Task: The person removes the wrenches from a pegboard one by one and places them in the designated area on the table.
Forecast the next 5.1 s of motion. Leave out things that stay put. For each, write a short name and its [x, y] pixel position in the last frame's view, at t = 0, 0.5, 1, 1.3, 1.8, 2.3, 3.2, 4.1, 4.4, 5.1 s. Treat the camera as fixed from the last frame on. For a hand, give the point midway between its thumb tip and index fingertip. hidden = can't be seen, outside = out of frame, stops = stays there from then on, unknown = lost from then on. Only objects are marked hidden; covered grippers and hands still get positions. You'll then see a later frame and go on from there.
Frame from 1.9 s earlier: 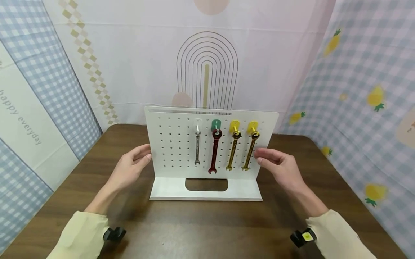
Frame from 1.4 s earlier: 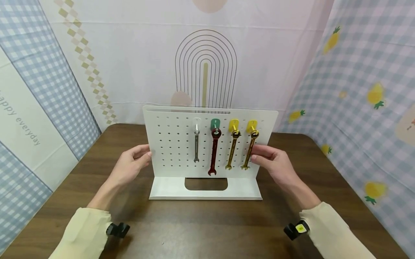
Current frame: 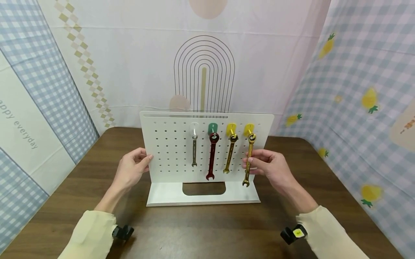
gold combination wrench: [249, 160] [250, 162] [252, 164] [253, 163] [256, 162] [263, 161] [270, 167] [277, 171] [279, 171] [283, 173]
right hand: [247, 157] [247, 159] [249, 158] [251, 157] [255, 155] [261, 156] [268, 161] [276, 163] [277, 164] [281, 166]

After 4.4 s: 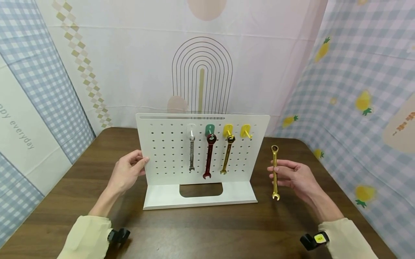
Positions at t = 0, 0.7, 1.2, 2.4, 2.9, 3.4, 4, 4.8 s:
gold combination wrench: [275, 172] [280, 173] [284, 174] [291, 176] [293, 177] [294, 177] [295, 177] [298, 178]
right hand: [273, 165] [278, 167] [282, 167] [289, 169] [291, 169] [291, 170] [293, 170] [295, 170]

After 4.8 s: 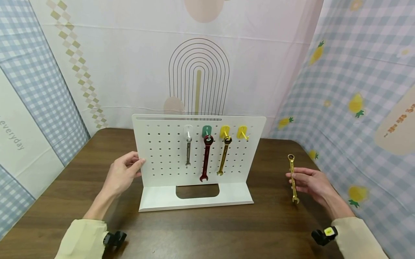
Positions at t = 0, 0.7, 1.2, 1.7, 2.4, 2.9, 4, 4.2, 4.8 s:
gold combination wrench: [293, 178] [298, 179] [299, 180] [300, 180] [304, 182] [306, 184] stops
right hand: [291, 171] [296, 172] [298, 173] [297, 174] [300, 176] [303, 179] stops

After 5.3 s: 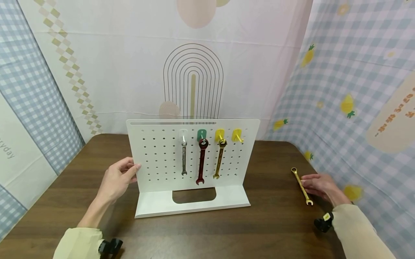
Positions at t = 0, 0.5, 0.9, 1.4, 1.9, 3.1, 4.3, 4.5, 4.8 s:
right hand: [301, 181] [302, 181] [304, 179] [297, 174] [280, 169] [258, 166] [235, 162] [232, 161] [228, 160]

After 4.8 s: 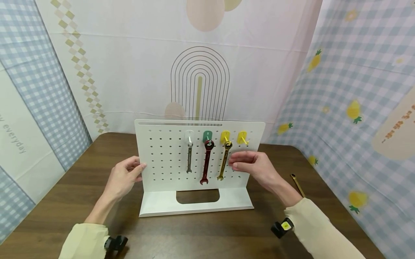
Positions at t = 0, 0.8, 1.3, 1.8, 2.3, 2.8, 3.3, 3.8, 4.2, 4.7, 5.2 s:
gold combination wrench: [224, 160] [224, 161] [227, 167] [229, 171] [230, 172] [233, 172] [239, 175] [246, 179] [252, 183] [256, 185] [261, 186]
right hand: [233, 162] [222, 162] [226, 166] [228, 169] [229, 167] [231, 168] [238, 171] [243, 175] [250, 178] [254, 179] [259, 180]

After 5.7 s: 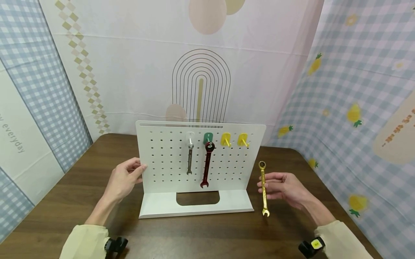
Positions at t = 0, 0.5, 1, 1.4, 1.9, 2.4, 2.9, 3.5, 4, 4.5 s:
gold combination wrench: [264, 189] [265, 189] [267, 189] [269, 190] [272, 190] [276, 190] [279, 192] [282, 192] stops
right hand: [262, 182] [264, 183] [266, 183] [268, 183] [270, 183] [273, 183] [276, 184] [279, 185] [281, 186] [283, 185]

